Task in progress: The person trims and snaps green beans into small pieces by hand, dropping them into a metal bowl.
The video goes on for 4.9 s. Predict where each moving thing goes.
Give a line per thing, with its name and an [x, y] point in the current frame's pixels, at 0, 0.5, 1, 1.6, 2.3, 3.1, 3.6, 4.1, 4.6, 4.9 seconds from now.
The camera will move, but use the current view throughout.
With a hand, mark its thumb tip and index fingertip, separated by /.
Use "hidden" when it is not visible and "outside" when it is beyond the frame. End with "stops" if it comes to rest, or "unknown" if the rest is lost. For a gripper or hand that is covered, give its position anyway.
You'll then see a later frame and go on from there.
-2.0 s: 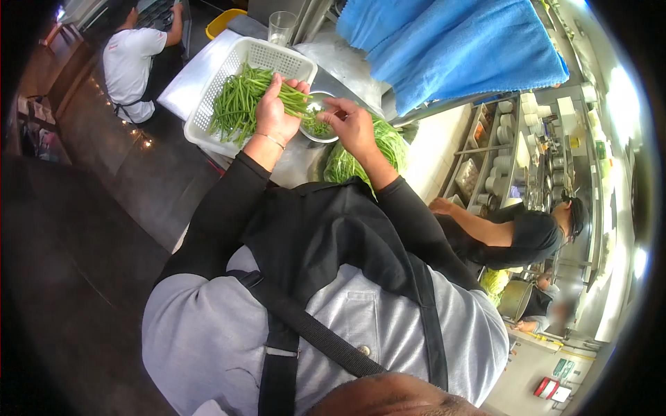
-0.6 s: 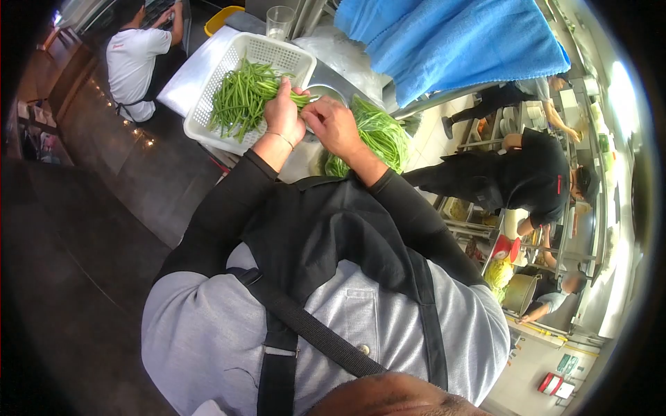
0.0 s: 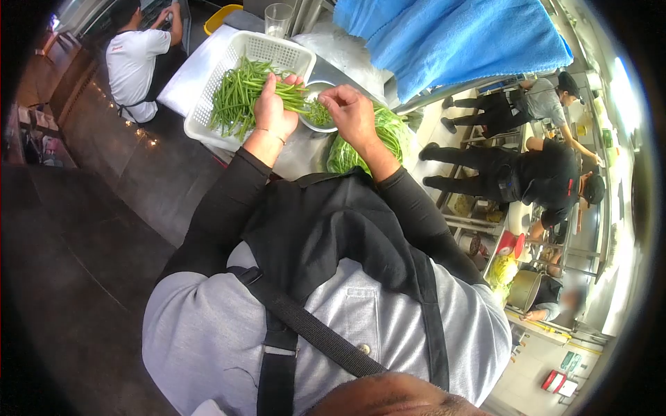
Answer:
bunch of green beans: [289, 97] [291, 97] [293, 97] [296, 105] [299, 107] [297, 100] [291, 96] [290, 96] [294, 98] [299, 103]
left hand: [269, 75]/[280, 78] [274, 76]/[285, 80] [279, 78]/[290, 83] [287, 78]/[297, 86] [289, 85]/[299, 93] [286, 76]/[295, 79] [284, 78]/[295, 71] [279, 80]/[302, 72] [283, 82]/[305, 78] [290, 87]/[309, 85]
right hand: [323, 103]/[326, 99] [310, 107]/[310, 104] [307, 112]/[308, 103] [312, 110]/[310, 104] [312, 110]/[317, 105] [318, 107]/[323, 100] [316, 106]/[319, 95] [307, 109]/[309, 98] [314, 108]/[321, 106] [313, 108]/[313, 112]

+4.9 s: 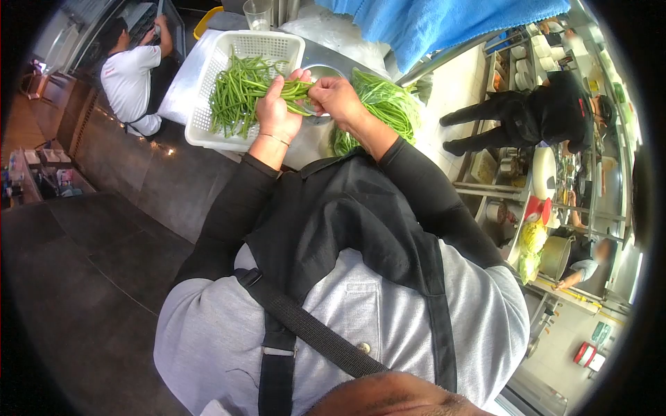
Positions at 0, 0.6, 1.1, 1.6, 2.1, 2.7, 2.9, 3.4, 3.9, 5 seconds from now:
bunch of green beans: [291, 92] [279, 80] [285, 92] [294, 95] [296, 95] [297, 99] [299, 99] [281, 101] [280, 110] [287, 116]
left hand: [279, 77]/[298, 72] [294, 84]/[293, 84] [289, 97]/[284, 88] [301, 100]/[295, 100] [290, 98]/[285, 95] [289, 101]/[286, 97] [289, 102]/[286, 100] [294, 102]/[295, 99] [289, 119]/[299, 111] [292, 122]/[297, 109]
right hand: [307, 94]/[308, 98] [327, 74]/[324, 56] [302, 89]/[300, 74] [323, 74]/[328, 72] [307, 90]/[307, 81] [313, 94]/[316, 89] [312, 97]/[316, 92] [314, 85]/[311, 64] [306, 94]/[299, 83] [304, 106]/[298, 100]

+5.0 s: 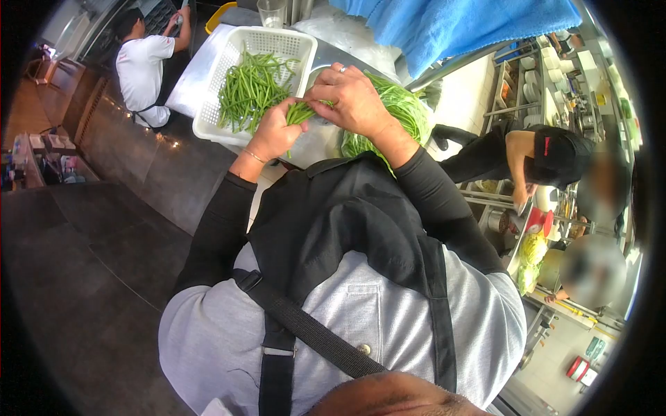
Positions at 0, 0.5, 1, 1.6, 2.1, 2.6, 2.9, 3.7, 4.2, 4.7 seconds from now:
bunch of green beans: [297, 114] [298, 114] [293, 110] [297, 110] [294, 107] [287, 109] [287, 110] [247, 76] hidden hidden
left hand: [302, 121]/[307, 108] [305, 128]/[319, 113] [308, 116]/[313, 101] [315, 110]/[318, 103] [312, 111]/[317, 104] [303, 111]/[309, 101] [301, 111]/[310, 101] [260, 62]/[261, 62] [284, 118]/[269, 111] [358, 164]/[352, 150]
right hand: [315, 105]/[310, 99] [325, 73]/[330, 72] [328, 85]/[321, 83] [326, 100]/[322, 86] [329, 81]/[326, 74] [325, 91]/[325, 86] [321, 92]/[322, 90] [412, 102]/[419, 85] [451, 165]/[453, 165] [416, 191]/[415, 189]

